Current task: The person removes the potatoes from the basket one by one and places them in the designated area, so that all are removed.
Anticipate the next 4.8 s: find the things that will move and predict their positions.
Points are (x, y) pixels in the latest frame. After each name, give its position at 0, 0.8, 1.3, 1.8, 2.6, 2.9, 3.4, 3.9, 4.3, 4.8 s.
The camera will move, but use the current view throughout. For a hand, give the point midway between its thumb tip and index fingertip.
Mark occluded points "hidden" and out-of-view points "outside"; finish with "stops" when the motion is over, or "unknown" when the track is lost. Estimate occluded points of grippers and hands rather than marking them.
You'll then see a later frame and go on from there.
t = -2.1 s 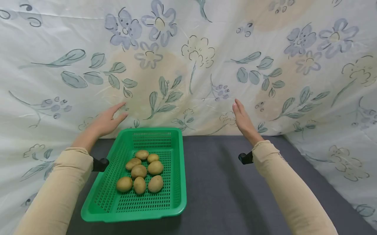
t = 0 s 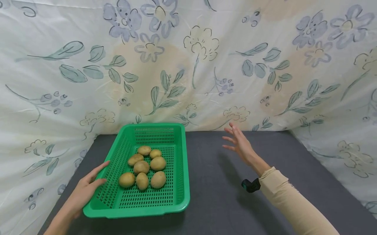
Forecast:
left hand: (108, 170) (108, 168) (110, 166) (111, 165) (111, 164) stops
right hand: (233, 124) (219, 126) (211, 125) (204, 121) (182, 115) (177, 113) (168, 116) (165, 124) (164, 127) (163, 128)

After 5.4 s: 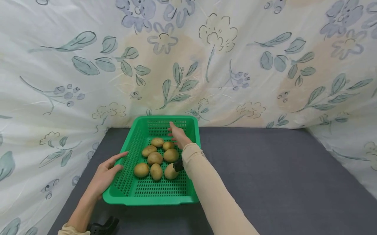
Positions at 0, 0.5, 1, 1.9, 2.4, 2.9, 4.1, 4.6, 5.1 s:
small yellow potato: (168, 146) (168, 146) (167, 146) (167, 137) (174, 125) (187, 117) (213, 133) (216, 140) (216, 144)
right hand: (170, 126) (168, 135) (164, 144) (165, 135) (173, 122) (185, 113) (212, 130) (216, 138) (216, 140)

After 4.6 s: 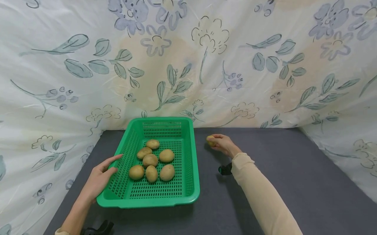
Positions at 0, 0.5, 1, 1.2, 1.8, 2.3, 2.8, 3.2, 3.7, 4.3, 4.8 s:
right hand: (211, 138) (211, 141) (212, 143) (212, 143) (219, 138) (227, 135) (229, 126) (226, 116) (212, 109) (194, 110) (182, 114)

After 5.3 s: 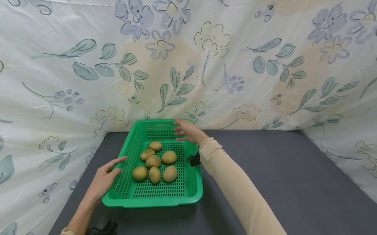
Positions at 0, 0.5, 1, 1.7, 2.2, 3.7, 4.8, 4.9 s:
large yellow-brown potato: (169, 157) (169, 157) (169, 157) (169, 157) (169, 157) (169, 158) (167, 151) (166, 149)
right hand: (175, 121) (174, 125) (172, 132) (171, 141) (166, 152) (167, 157) (165, 151) (164, 150)

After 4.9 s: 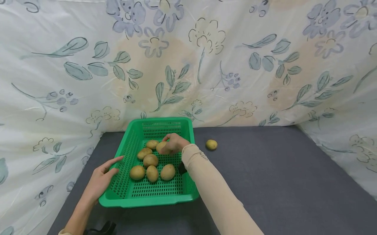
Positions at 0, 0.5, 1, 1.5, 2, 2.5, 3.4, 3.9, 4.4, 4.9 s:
large yellow-brown potato: (163, 148) (162, 138) (173, 129) (185, 126) (198, 124) (209, 124) (222, 133) (223, 139) (223, 142) (222, 142)
right hand: (161, 148) (160, 138) (172, 128) (183, 124) (197, 121) (209, 122) (221, 131) (225, 137) stops

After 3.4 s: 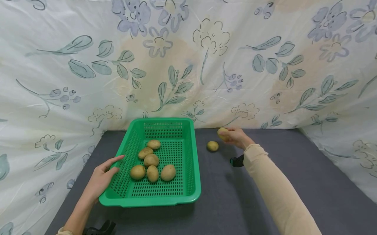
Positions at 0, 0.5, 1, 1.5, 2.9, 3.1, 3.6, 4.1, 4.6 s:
large yellow-brown potato: (224, 134) (225, 141) (224, 143) stops
right hand: (222, 133) (226, 139) (226, 140) (226, 141) (234, 139) (236, 137) (236, 128) (225, 119) (216, 115)

